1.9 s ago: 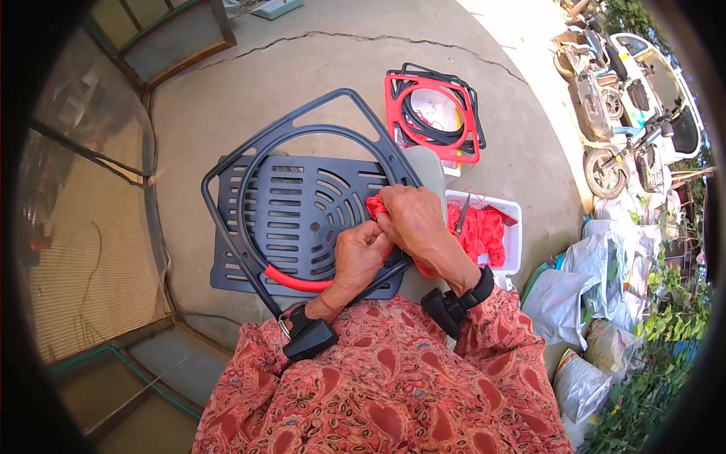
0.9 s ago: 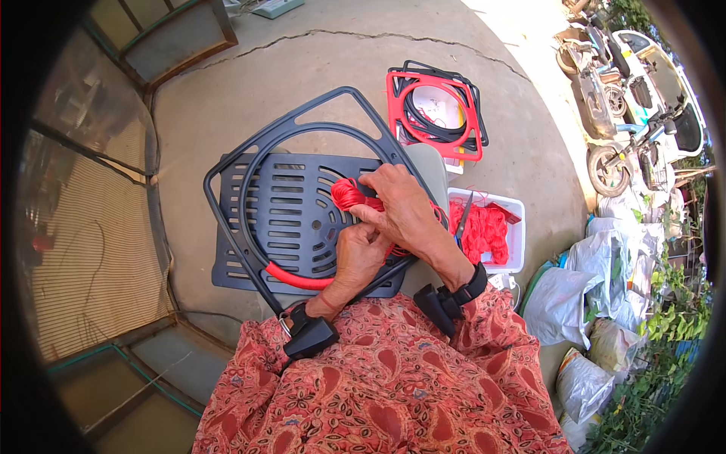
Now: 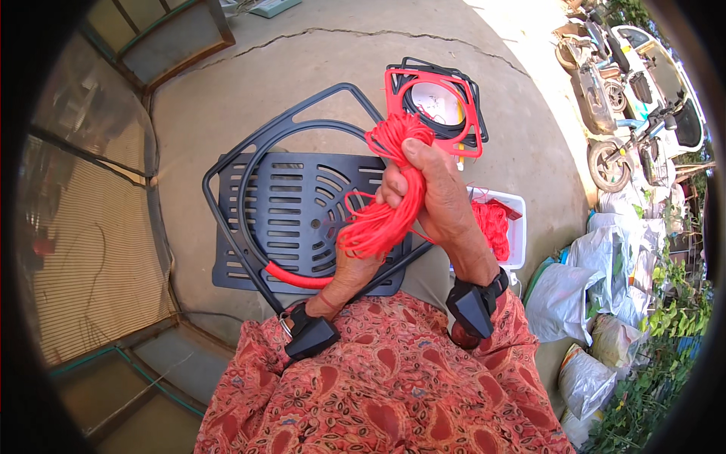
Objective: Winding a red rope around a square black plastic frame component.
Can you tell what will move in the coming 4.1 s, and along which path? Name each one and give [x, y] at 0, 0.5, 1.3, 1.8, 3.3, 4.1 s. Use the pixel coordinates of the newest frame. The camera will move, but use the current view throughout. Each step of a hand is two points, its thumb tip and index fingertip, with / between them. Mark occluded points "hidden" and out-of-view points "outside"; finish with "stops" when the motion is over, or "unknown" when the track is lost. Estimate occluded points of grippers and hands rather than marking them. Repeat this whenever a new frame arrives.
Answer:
bundle of red rope: [394, 187] [539, 302] [449, 279] [485, 292] [442, 255] [440, 220]
right hand: [408, 142]/[393, 149] [528, 294]/[531, 285] [435, 280]/[437, 266] [479, 280]/[481, 279] [426, 252]/[431, 240] [418, 213]/[422, 212]

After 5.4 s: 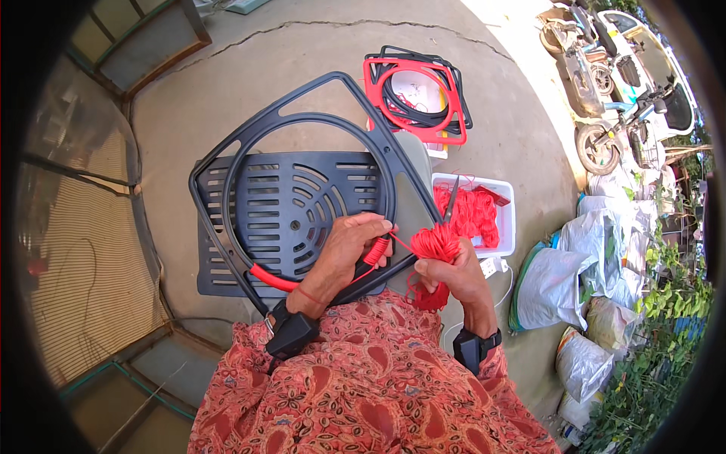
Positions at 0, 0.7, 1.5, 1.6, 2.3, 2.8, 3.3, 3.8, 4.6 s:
black square plastic frame with inner ring: [310, 202] [310, 206] [307, 206] [307, 206] [307, 196] [295, 194] [290, 201] [289, 204] [288, 208]
bundle of red rope: [433, 259] [450, 246] [448, 242] [448, 243] [443, 238] [424, 213] [418, 217] [416, 218] [394, 238]
left hand: [388, 221]/[395, 230] [387, 230]/[393, 243] [381, 231]/[391, 242] [381, 230]/[390, 242] [383, 205]/[389, 218] [368, 193]/[376, 206] [364, 209]/[371, 221] [362, 215]/[370, 227] [366, 222]/[369, 235]
right hand: [418, 265]/[422, 264] [437, 237]/[440, 242] [436, 234]/[439, 240] [436, 236]/[439, 242] [431, 219]/[428, 220] [415, 184]/[414, 182] [412, 186]/[411, 188] [410, 187]/[409, 188] [372, 232]/[379, 224]

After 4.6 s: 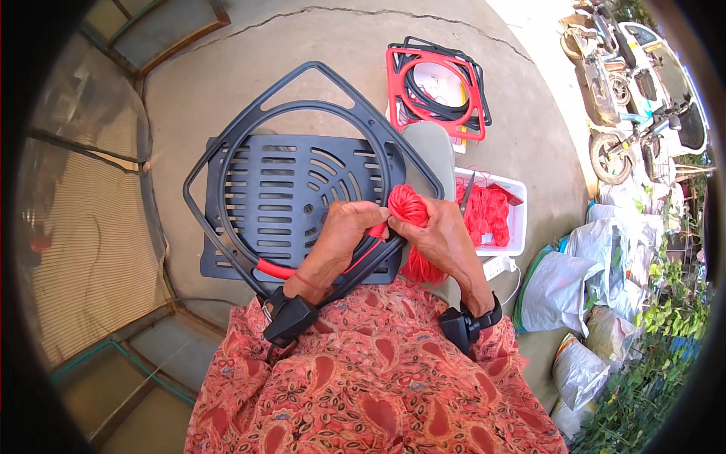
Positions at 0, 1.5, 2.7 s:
black square plastic frame with inner ring: [306, 190] [312, 190] [321, 188]
bundle of red rope: [414, 227] [429, 240] [433, 243]
left hand: [386, 208]/[388, 222] [370, 244]/[382, 220] [377, 244]/[378, 247]
right hand: [393, 219]/[400, 212] [415, 227]/[418, 219] [419, 229]/[423, 222]

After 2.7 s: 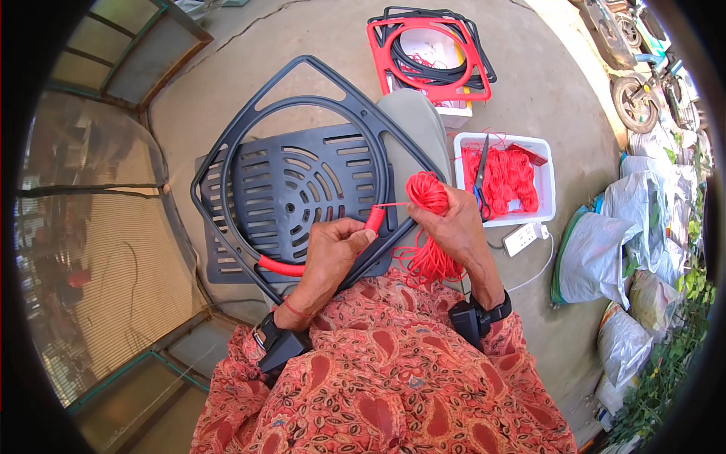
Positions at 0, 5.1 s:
black square plastic frame with inner ring: [306, 184] [288, 182]

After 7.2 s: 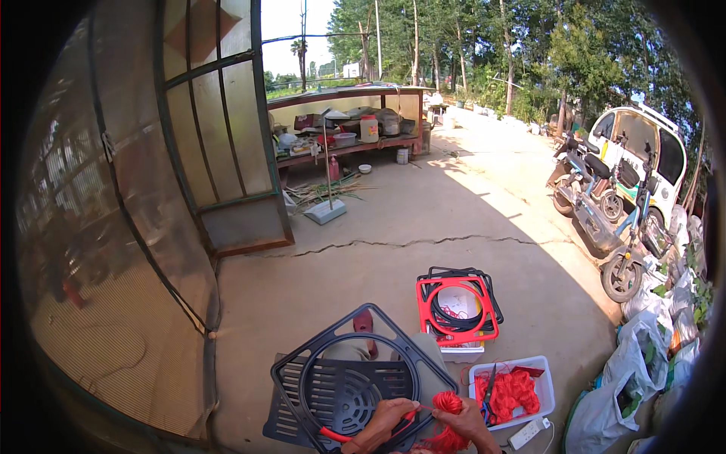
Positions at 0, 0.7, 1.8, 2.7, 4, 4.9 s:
bundle of red rope: [448, 420] [442, 422] [483, 422] [438, 390] [384, 367] [583, 424]
left hand: [418, 403]/[420, 408] [410, 405]/[414, 410] [412, 408]/[409, 418] [424, 404]/[414, 411] [417, 412]/[407, 422] [410, 407]/[408, 405]
right hand: [434, 413]/[439, 412] [428, 413]/[429, 413] [477, 421]/[466, 417] [441, 401]/[443, 386] [381, 364]/[383, 361] [582, 413]/[584, 413]

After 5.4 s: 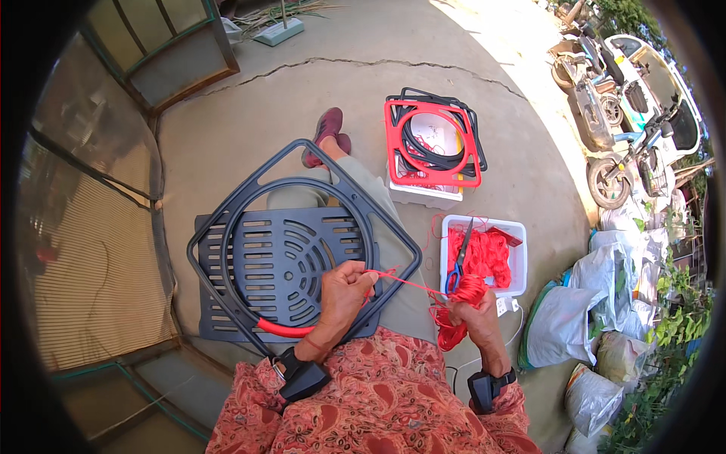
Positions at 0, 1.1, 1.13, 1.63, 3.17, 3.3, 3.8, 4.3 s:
bundle of red rope: [461, 309] [395, 276] [395, 275] [364, 263] [360, 270] [360, 270] [360, 270] [382, 272]
dark gray slotted plastic panel: [287, 275] [287, 275] [287, 275] [287, 275] [287, 275] [287, 275] [321, 267] [320, 266]
left hand: [375, 273]/[372, 270] [383, 280]/[384, 287] [383, 280]/[384, 286] [378, 276]/[377, 283] [371, 280]/[369, 290] [370, 280]/[367, 291] [379, 286]/[376, 288] [389, 283]/[383, 287]
right hand: [452, 303]/[457, 300] [411, 278]/[420, 256] [413, 279]/[420, 256] [397, 255]/[383, 227] [372, 202]/[368, 196] [371, 206]/[365, 200] [399, 219]/[391, 214] [367, 249]/[380, 228]

